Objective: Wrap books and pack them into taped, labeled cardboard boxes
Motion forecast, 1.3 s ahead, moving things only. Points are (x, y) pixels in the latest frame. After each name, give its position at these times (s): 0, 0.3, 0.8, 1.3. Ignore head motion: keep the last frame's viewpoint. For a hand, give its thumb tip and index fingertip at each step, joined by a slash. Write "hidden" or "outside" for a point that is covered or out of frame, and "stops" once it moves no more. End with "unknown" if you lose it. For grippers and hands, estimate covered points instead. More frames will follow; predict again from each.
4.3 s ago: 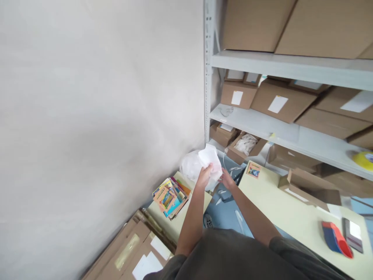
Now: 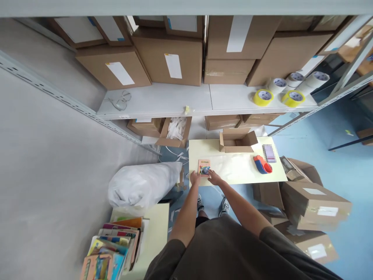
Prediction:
white foam wrapping sheet: hidden (221, 167) (230, 166) (230, 166)
small orange book with blue picture: (204, 167) (205, 167) (215, 165) (220, 164)
right hand: (208, 179)/(206, 171) (208, 181)/(205, 172) (223, 167)/(220, 166) (223, 170)/(221, 171)

